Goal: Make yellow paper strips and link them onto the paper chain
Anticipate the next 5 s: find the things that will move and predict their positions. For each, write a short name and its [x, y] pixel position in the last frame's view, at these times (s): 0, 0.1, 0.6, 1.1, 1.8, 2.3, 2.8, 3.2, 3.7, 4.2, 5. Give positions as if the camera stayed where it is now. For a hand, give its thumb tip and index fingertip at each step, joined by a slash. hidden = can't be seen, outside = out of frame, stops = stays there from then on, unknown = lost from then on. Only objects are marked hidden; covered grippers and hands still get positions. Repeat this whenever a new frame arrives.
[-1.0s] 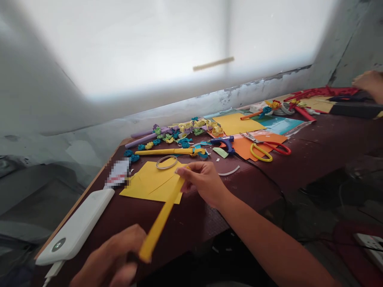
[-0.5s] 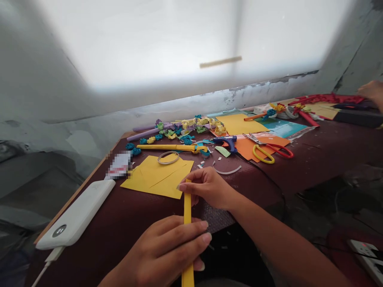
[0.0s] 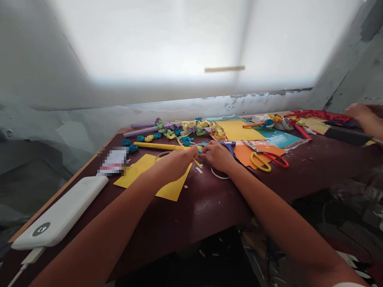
yellow paper strip: [196, 162] [199, 153] [187, 140] [146, 142] [140, 149] [150, 159] [153, 160] [150, 161] [159, 160] [169, 165] [170, 166]
thin white tape roll: [163, 156] [163, 156] [163, 156] [163, 156] [162, 141] [172, 149] [172, 148] [179, 156] [179, 159] [184, 157] [185, 157]
left hand: [192, 159]/[194, 158] [196, 158]/[192, 156] [186, 146]/[184, 145] [141, 127]/[145, 129] [154, 134]/[152, 124] [154, 141]/[158, 140] [162, 142]/[163, 147] [156, 145]/[156, 142] [164, 141]/[166, 135] [176, 143]/[174, 146] [174, 145]/[173, 146]
right hand: [202, 155]/[201, 154] [200, 151]/[201, 151] [226, 124]/[225, 126] [202, 141]/[202, 142] [169, 142]/[169, 147] [173, 140]/[170, 140] [170, 144]/[173, 144] [172, 142]/[173, 143] [169, 148]/[171, 147] [174, 143]/[176, 144] [173, 144]/[177, 146]

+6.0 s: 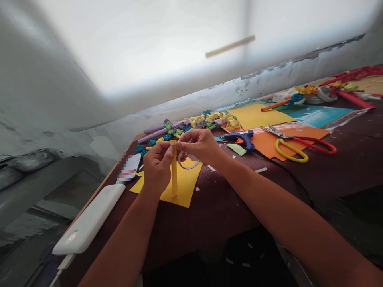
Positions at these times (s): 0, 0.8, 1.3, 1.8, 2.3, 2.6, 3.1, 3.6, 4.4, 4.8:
yellow paper strip: [174, 169] [171, 168] [175, 148] [173, 158] [170, 172] [169, 180] [176, 144] [182, 149] [183, 148] [179, 149]
thin white tape roll: [189, 159] [186, 158] [186, 157] [188, 154] [185, 160] [183, 163] [179, 169] stops
left hand: [177, 145]/[177, 148] [173, 141]/[175, 151] [173, 143]/[173, 149] [177, 155]/[176, 157] [177, 138]/[179, 144] [171, 139]/[174, 143] [163, 142]/[156, 145] [170, 148]/[168, 149] [171, 151]/[169, 150] [176, 154]/[170, 149]
right hand: [170, 145]/[180, 146] [170, 148]/[176, 146] [172, 145]/[178, 144] [180, 140]/[182, 142] [178, 142]/[175, 120] [173, 157]/[163, 150] [175, 138]/[174, 137] [171, 148]/[170, 143] [172, 149]/[175, 150] [175, 145]/[176, 149]

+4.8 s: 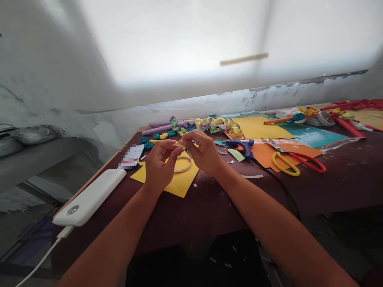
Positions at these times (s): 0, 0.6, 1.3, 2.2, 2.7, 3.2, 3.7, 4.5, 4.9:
yellow paper strip: [184, 145] [188, 147] [192, 136] [186, 142] [184, 145] [200, 155] [224, 135] [218, 126] [227, 141]
yellow and blue paper chain on a yellow stick: [201, 147] [201, 147] [201, 147] [201, 147] [201, 147] [201, 147] [203, 150] [194, 139] [198, 139]
left hand: [181, 150]/[176, 143] [173, 148]/[181, 153] [175, 145]/[184, 150] [176, 147]/[181, 156] [178, 149]/[185, 153] [178, 146]/[186, 157] [204, 158]/[199, 158] [192, 129]/[192, 138] [196, 133]/[196, 138]
right hand: [183, 141]/[182, 145] [180, 146]/[174, 146] [180, 146]/[170, 143] [178, 147]/[171, 144] [185, 135]/[183, 139] [206, 168]/[211, 170] [223, 126]/[226, 126] [219, 118]/[222, 121] [222, 123]/[224, 133]

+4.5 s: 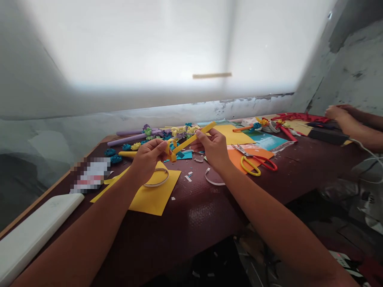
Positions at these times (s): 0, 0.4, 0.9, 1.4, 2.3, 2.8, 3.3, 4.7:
yellow paper strip: [194, 139] [202, 152] [204, 156] [200, 163] [194, 149] [189, 153] [195, 158] [194, 148]
yellow and blue paper chain on a yellow stick: [171, 151] [175, 151] [184, 159] [182, 165] [180, 167] stops
left hand: [168, 142]/[168, 150] [172, 146]/[173, 151] [183, 156]/[181, 149] [185, 158]/[180, 154] [182, 156]/[176, 150] [181, 156]/[176, 151] [182, 155]/[177, 150] [179, 156]/[178, 155]
right hand: [194, 131]/[197, 134] [197, 135]/[199, 144] [190, 143]/[200, 150] [204, 134]/[197, 146] [194, 145]/[190, 146] [201, 143]/[199, 154] [200, 148]/[198, 162] [195, 149]/[195, 141]

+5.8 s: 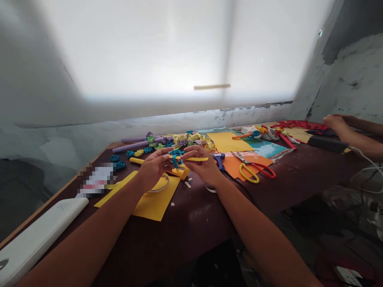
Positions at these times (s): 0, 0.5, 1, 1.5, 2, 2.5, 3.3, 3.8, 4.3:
yellow paper strip: [189, 159] [173, 165] [173, 170] [179, 161] [185, 159] [183, 165] [183, 171] [184, 170] [182, 167]
yellow and blue paper chain on a yellow stick: [179, 167] [172, 170] [172, 170] [176, 169] [181, 175] [186, 173] [185, 177] [185, 178] [183, 175]
left hand: [171, 152]/[175, 151] [169, 153]/[172, 154] [172, 157]/[175, 158] [172, 155]/[169, 159] [172, 159]/[171, 160] [174, 161]/[175, 167] [181, 171]/[175, 175] [183, 171]/[176, 175] [183, 166]/[176, 170]
right hand: [184, 164]/[186, 152] [176, 175]/[166, 173] [174, 184]/[167, 180] [180, 164]/[179, 168] [189, 159]/[184, 162] [189, 161]/[189, 161] [184, 168]/[183, 158] [184, 169]/[182, 159] [183, 165]/[184, 158]

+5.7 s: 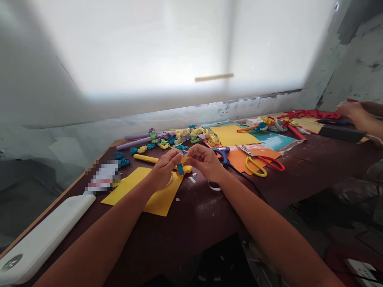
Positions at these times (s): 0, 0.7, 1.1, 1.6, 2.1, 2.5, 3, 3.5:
yellow paper strip: [182, 160] [180, 161] [185, 159] [185, 151] [200, 143] [208, 146] [188, 156] [184, 160]
yellow and blue paper chain on a yellow stick: [181, 169] [179, 168] [181, 169] [182, 163] [186, 160] [189, 161] [184, 162] [183, 165]
left hand: [184, 155]/[185, 158] [182, 153]/[185, 153] [182, 153]/[185, 155] [177, 151]/[177, 148] [174, 166]/[174, 160] [173, 162]/[172, 155] [191, 165]/[189, 153] [188, 165]/[186, 156]
right hand: [184, 160]/[189, 158] [183, 161]/[179, 161] [197, 151]/[194, 153] [188, 155]/[184, 145] [197, 143]/[196, 145] [207, 152]/[204, 143] [188, 159]/[184, 151] [190, 162]/[181, 153]

